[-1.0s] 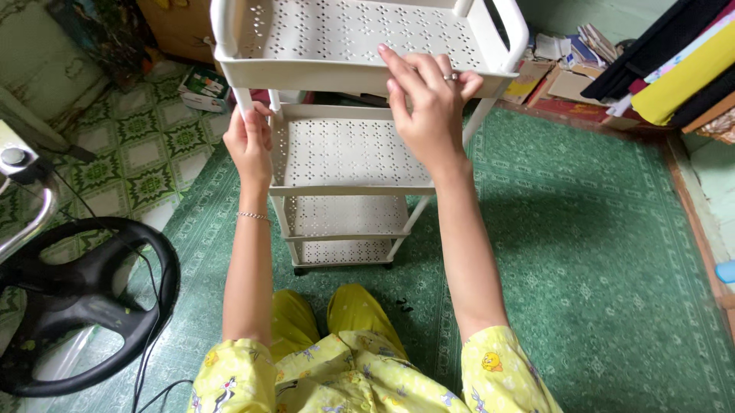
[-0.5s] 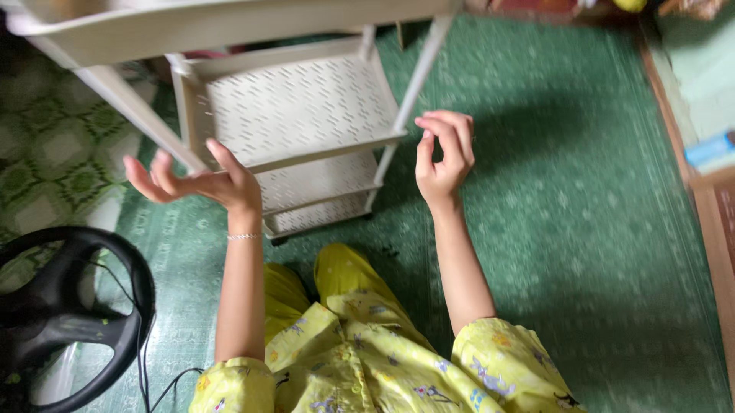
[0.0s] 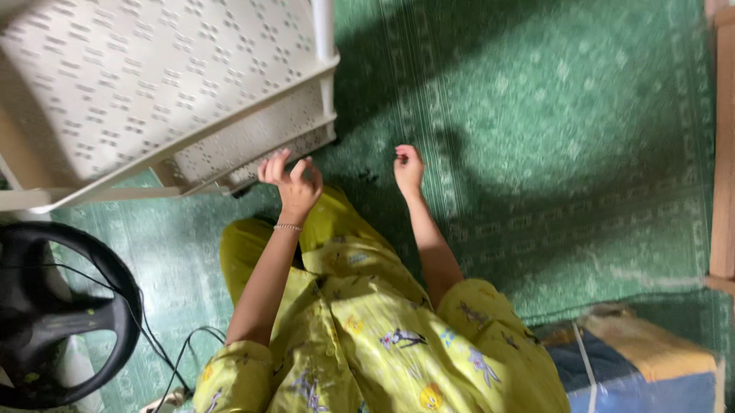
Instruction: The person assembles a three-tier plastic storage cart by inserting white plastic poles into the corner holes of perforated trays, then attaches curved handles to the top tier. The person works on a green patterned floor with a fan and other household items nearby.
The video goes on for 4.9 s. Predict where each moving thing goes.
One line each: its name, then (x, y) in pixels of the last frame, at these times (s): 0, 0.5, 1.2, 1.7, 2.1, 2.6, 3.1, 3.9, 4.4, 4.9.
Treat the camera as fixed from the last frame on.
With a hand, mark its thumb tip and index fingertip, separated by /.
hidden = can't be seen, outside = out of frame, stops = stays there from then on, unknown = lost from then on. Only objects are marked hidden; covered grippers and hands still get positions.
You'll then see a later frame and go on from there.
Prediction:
small black plastic hook: (364, 174) (376, 178) (383, 141) (324, 118) outside hidden hidden outside stops
left hand: (304, 163)/(303, 161) (311, 189)/(312, 176) (326, 172)/(328, 152) (329, 112)/(324, 108) outside outside outside (266, 78)/(268, 70) (303, 164)/(303, 148) (301, 181)/(301, 164)
right hand: (398, 154)/(397, 144) (381, 186)/(377, 173) (389, 136)/(389, 118) (352, 104)/(359, 94) outside outside outside (335, 30)/(329, 14) (380, 137)/(380, 128) (368, 173)/(359, 158)

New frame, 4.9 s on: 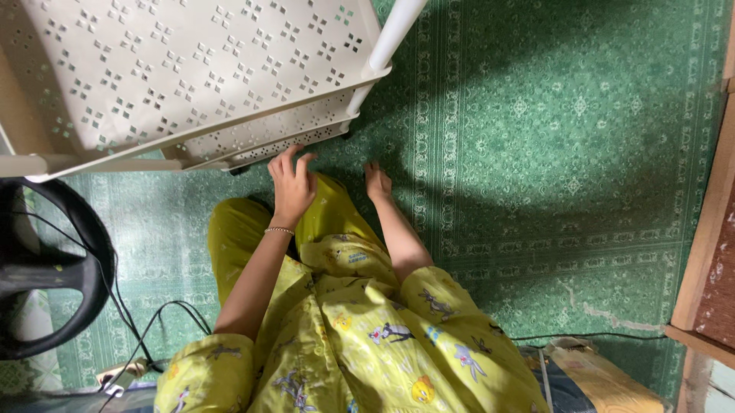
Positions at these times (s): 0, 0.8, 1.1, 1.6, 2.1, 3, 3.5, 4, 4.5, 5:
small black plastic hook: (361, 166) (367, 157) (329, 130) hidden hidden hidden hidden hidden hidden hidden
left hand: (306, 173)/(309, 156) (319, 165)/(321, 145) (298, 145)/(295, 127) outside unknown
right hand: (373, 174)/(366, 157) (364, 151)/(372, 146) (339, 132)/(345, 128) outside unknown

